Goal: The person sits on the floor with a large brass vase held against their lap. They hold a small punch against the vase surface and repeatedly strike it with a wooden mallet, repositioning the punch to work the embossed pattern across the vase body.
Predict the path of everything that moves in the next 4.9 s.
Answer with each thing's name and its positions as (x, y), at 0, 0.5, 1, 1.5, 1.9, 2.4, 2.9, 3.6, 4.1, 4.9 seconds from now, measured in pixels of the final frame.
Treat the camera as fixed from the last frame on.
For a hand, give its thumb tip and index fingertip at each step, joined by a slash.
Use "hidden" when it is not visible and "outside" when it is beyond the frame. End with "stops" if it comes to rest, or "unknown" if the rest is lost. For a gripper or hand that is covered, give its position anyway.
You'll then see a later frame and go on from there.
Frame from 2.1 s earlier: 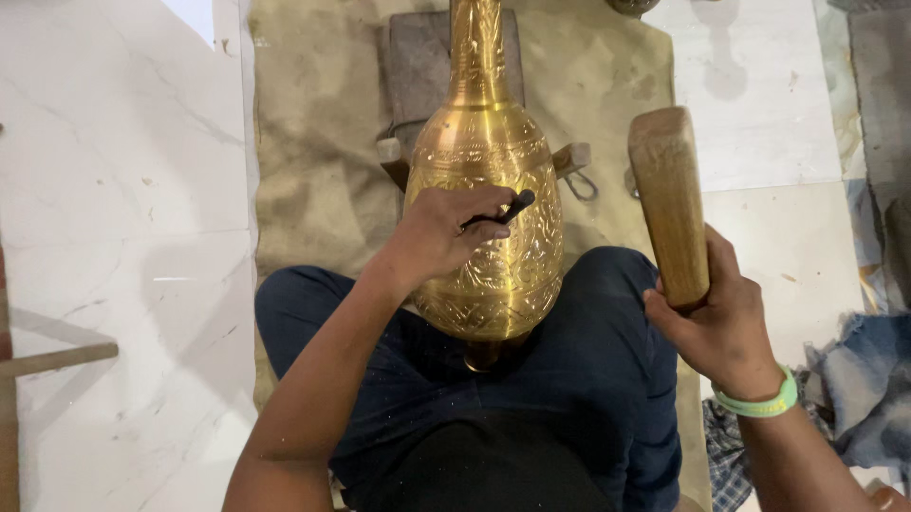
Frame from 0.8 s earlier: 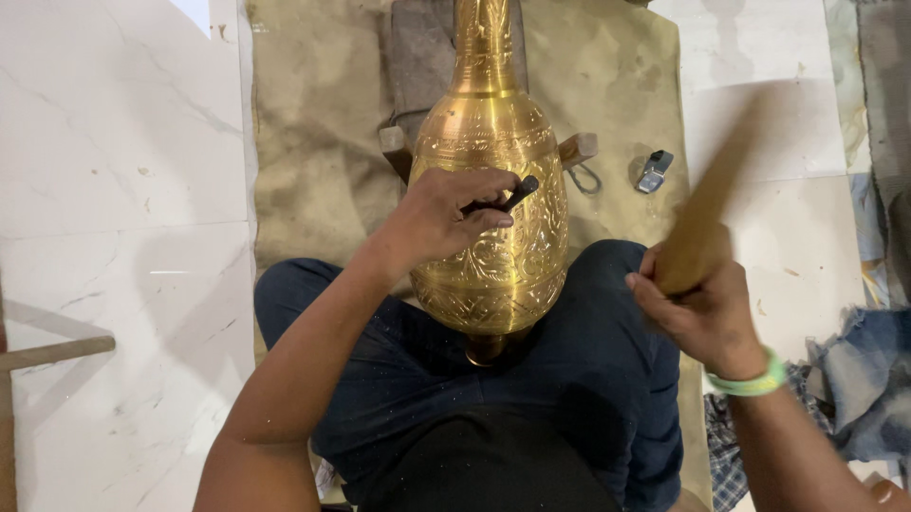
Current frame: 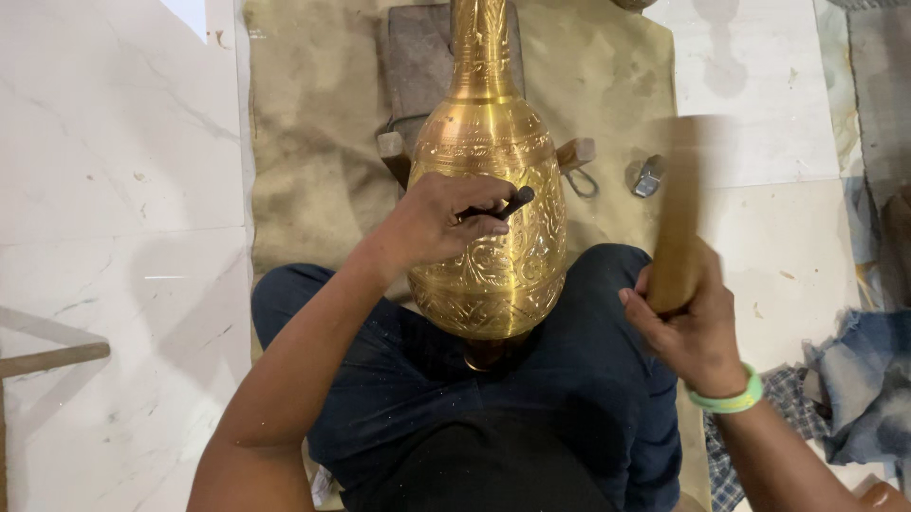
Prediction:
wooden stick mallet: (679, 239) (652, 249) (620, 249) (683, 249) (683, 247) (623, 256) (601, 249) (695, 215) (596, 236) (626, 251)
right hand: (626, 281)/(677, 217) (632, 301)/(662, 236) (622, 311)/(646, 237) (631, 296)/(678, 239) (632, 297)/(679, 244) (626, 318)/(649, 245) (622, 309)/(637, 236) (640, 268)/(666, 231) (608, 303)/(629, 230) (617, 308)/(647, 241)

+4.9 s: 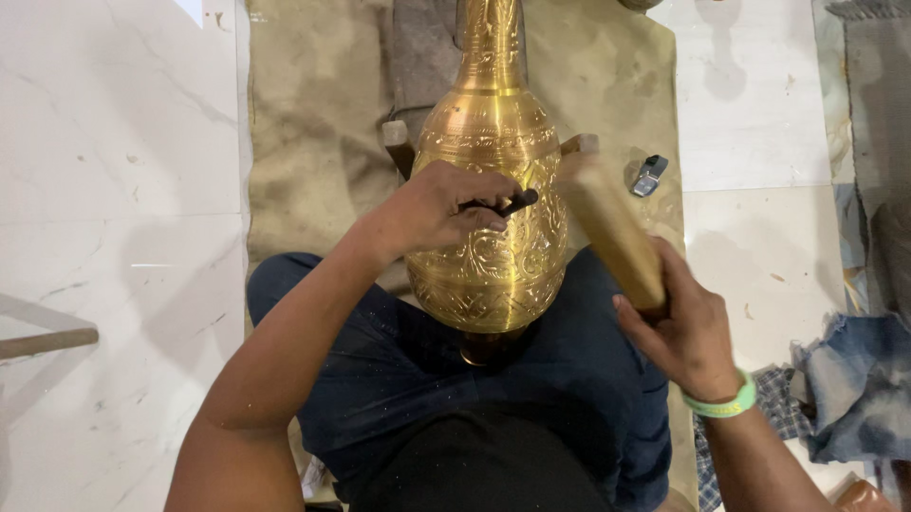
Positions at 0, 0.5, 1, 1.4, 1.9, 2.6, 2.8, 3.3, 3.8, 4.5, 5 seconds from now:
small dark metal punch: (507, 206) (511, 202) (502, 157) (530, 199) (531, 205) (529, 206) (530, 206) (531, 211) (532, 211) stops
wooden stick mallet: (623, 249) (696, 252) (675, 267) (642, 282) (676, 290) (613, 281) (622, 276) (683, 301) (608, 287) (666, 300) (640, 292)
left hand: (504, 226)/(523, 194) (504, 222)/(523, 194) (503, 188)/(509, 157) (520, 217)/(551, 184) (520, 221)/(551, 192) (520, 221)/(550, 192) (519, 222)/(549, 194) (521, 226)/(554, 198) (516, 222)/(546, 204) stops
right hand: (613, 306)/(644, 240) (634, 294)/(683, 242) (625, 313)/(665, 264) (592, 319)/(630, 290) (600, 322)/(627, 304) (597, 332)/(643, 298) (595, 336)/(639, 292) (608, 320)/(661, 293) (587, 346)/(629, 291) (601, 331)/(663, 289) (591, 336)/(649, 287)

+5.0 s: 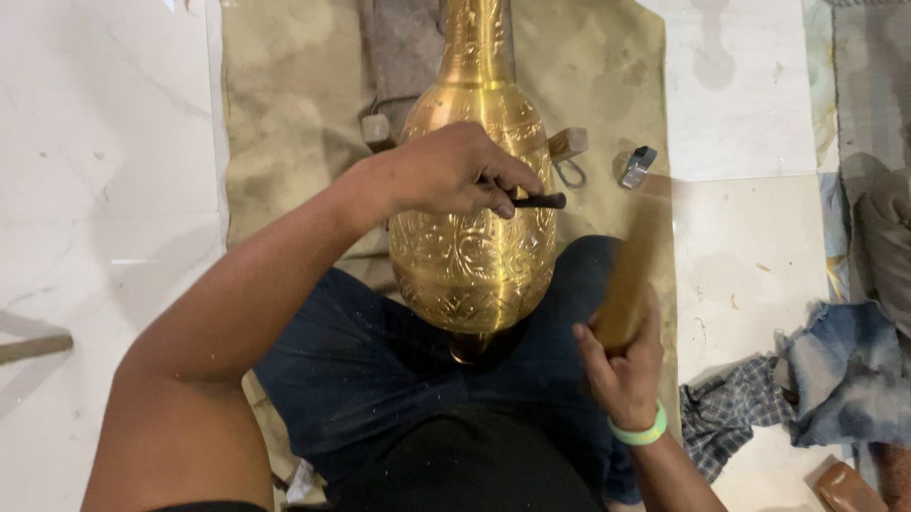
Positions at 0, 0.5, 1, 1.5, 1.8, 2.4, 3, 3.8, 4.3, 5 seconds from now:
small dark metal punch: (528, 202) (525, 201) (504, 183) (501, 183) (506, 182) (517, 186) (415, 131) (377, 182) (388, 160) (463, 121)
wooden stick mallet: (629, 284) (600, 270) (587, 277) (625, 215) (669, 218) (651, 244) (641, 259) (608, 267) (644, 284) (629, 301)
left hand: (510, 214)/(535, 194) (511, 215)/(536, 196) (500, 208)/(514, 174) (500, 203)/(515, 164) (502, 204)/(520, 167) (505, 204)/(533, 176) (447, 130)/(452, 123) (393, 164)/(396, 149) (422, 165)/(410, 140) (478, 157)/(477, 111)
right hand: (581, 328)/(639, 279) (579, 331)/(618, 282) (566, 325)/(608, 269) (639, 283)/(664, 213) (631, 276)/(669, 216) (616, 286)/(659, 232) (596, 300)/(629, 266) (562, 290)/(591, 246) (584, 301)/(617, 282) (571, 315)/(605, 294)

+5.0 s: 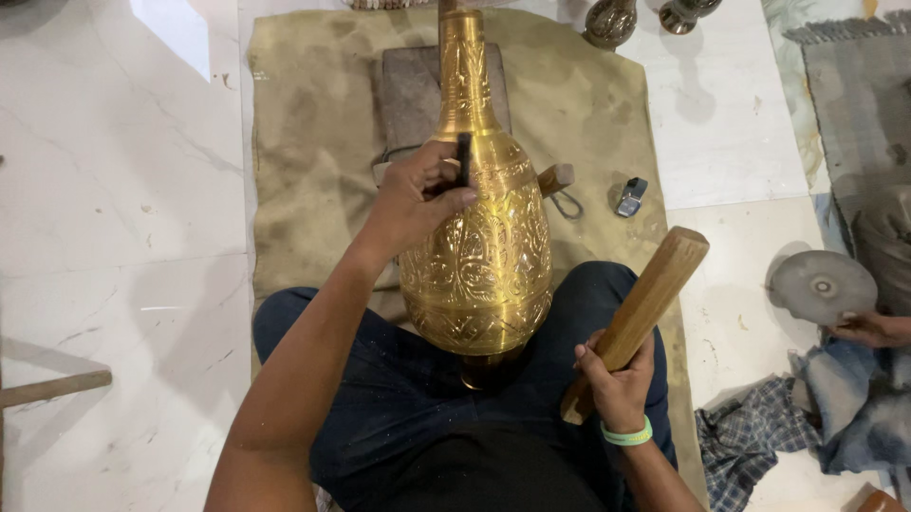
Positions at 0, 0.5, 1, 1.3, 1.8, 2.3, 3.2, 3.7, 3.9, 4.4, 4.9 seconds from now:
small dark metal punch: (464, 162) (487, 166) (504, 172) (475, 164) (455, 172) (506, 176) (486, 174) (483, 180) (509, 179) (535, 199) (538, 203)
wooden stick mallet: (635, 324) (616, 312) (643, 168) (591, 128) (550, 80) (628, 175) (599, 146) (636, 172) (625, 190) (635, 252) (652, 239)
left hand: (479, 193)/(476, 153) (496, 201)/(496, 158) (499, 200)/(509, 154) (488, 193)/(474, 154) (477, 187)/(452, 157) (512, 203)/(505, 156) (499, 198)/(482, 166) (501, 195)/(481, 161) (510, 198)/(510, 155) (527, 225)/(541, 183) (528, 223)/(550, 186)
right hand: (579, 341)/(611, 319) (572, 343)/(601, 315) (625, 236)/(640, 171) (634, 195)/(625, 117) (611, 140)/(576, 33) (655, 236)/(657, 160) (658, 195)/(629, 122) (673, 210)/(633, 135) (666, 242)/(648, 165) (613, 293)/(642, 247) (612, 282)/(643, 231)

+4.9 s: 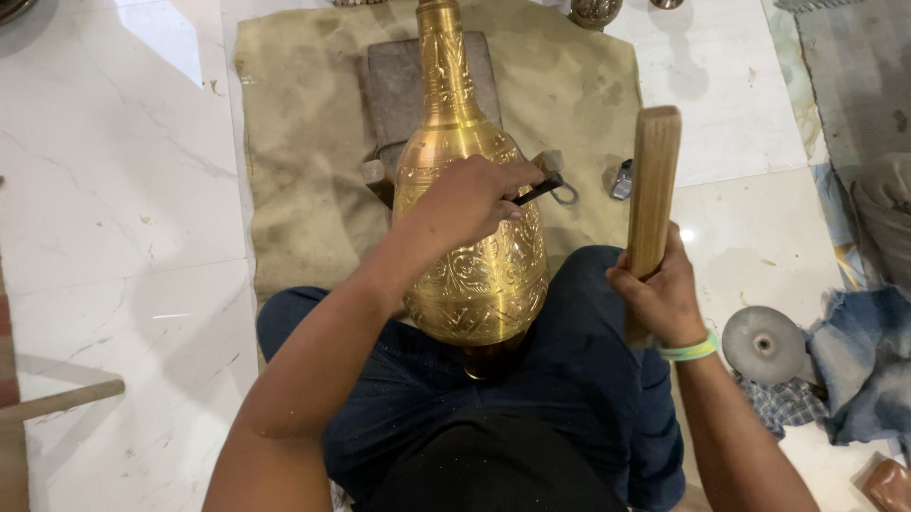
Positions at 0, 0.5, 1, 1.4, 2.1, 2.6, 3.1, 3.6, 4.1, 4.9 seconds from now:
small dark metal punch: (532, 191) (501, 176) (517, 178) (517, 173) (527, 208) (496, 198) (496, 198) (439, 164) (449, 208) (473, 195)
wooden stick mallet: (649, 220) (619, 174) (629, 181) (657, 272) (611, 241) (600, 192) (610, 199) (662, 263) (578, 198) (586, 172)
left hand: (523, 212)/(543, 173) (509, 203)/(497, 165) (516, 206)/(517, 166) (513, 208)/(520, 165) (520, 230)/(535, 191) (508, 220)/(496, 185) (508, 220)/(496, 182) (465, 194)/(447, 158) (476, 217)/(446, 196) (491, 218)/(473, 188)
right hand: (611, 265)/(640, 212) (665, 226)/(642, 149) (642, 251)/(654, 170) (610, 305)/(640, 276) (623, 293)/(636, 235) (649, 243)/(620, 162) (646, 254)/(632, 176) (617, 298)/(644, 266) (604, 245)/(610, 182) (633, 220)/(607, 145)

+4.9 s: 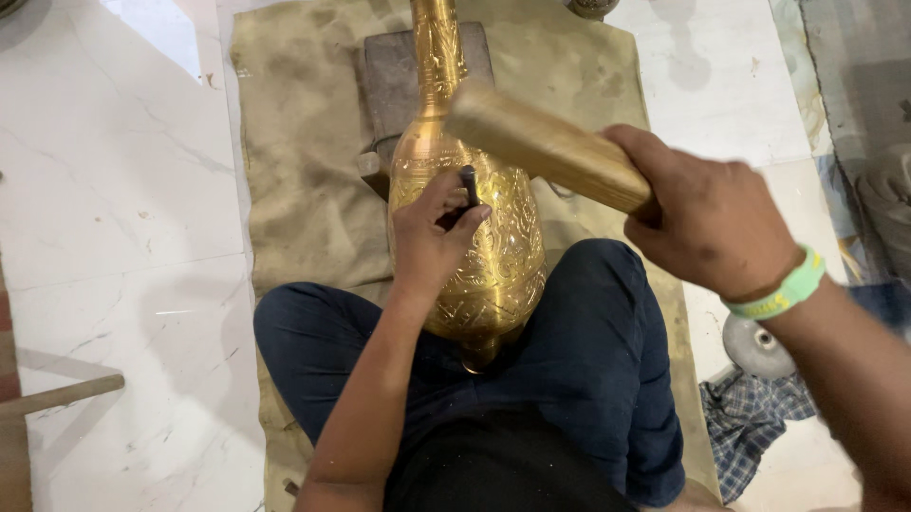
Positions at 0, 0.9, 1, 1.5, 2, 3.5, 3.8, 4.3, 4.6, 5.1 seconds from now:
small dark metal punch: (471, 188) (489, 195) (475, 189) (417, 212) (450, 224) (475, 214) (438, 220) (500, 182) (512, 196) (512, 203)
wooden stick mallet: (584, 164) (599, 194) (587, 155) (577, 173) (580, 197) (579, 181) (573, 210) (607, 296) (602, 298) (595, 271)
left hand: (489, 211)/(470, 181) (496, 214)/(492, 173) (490, 212)/(474, 173) (452, 222)/(427, 209) (473, 233)/(443, 213) (490, 229)/(472, 201) (464, 220)/(441, 226) (497, 203)/(514, 154) (493, 214)/(531, 181) (492, 219)/(527, 195)
right hand: (632, 212)/(605, 135) (642, 233)/(618, 165) (627, 215)/(609, 131) (618, 232)/(605, 147) (617, 216)/(592, 157) (621, 234)/(598, 153) (609, 225)/(580, 166) (558, 326)/(589, 299) (553, 333)/(587, 299) (569, 308)/(599, 263)

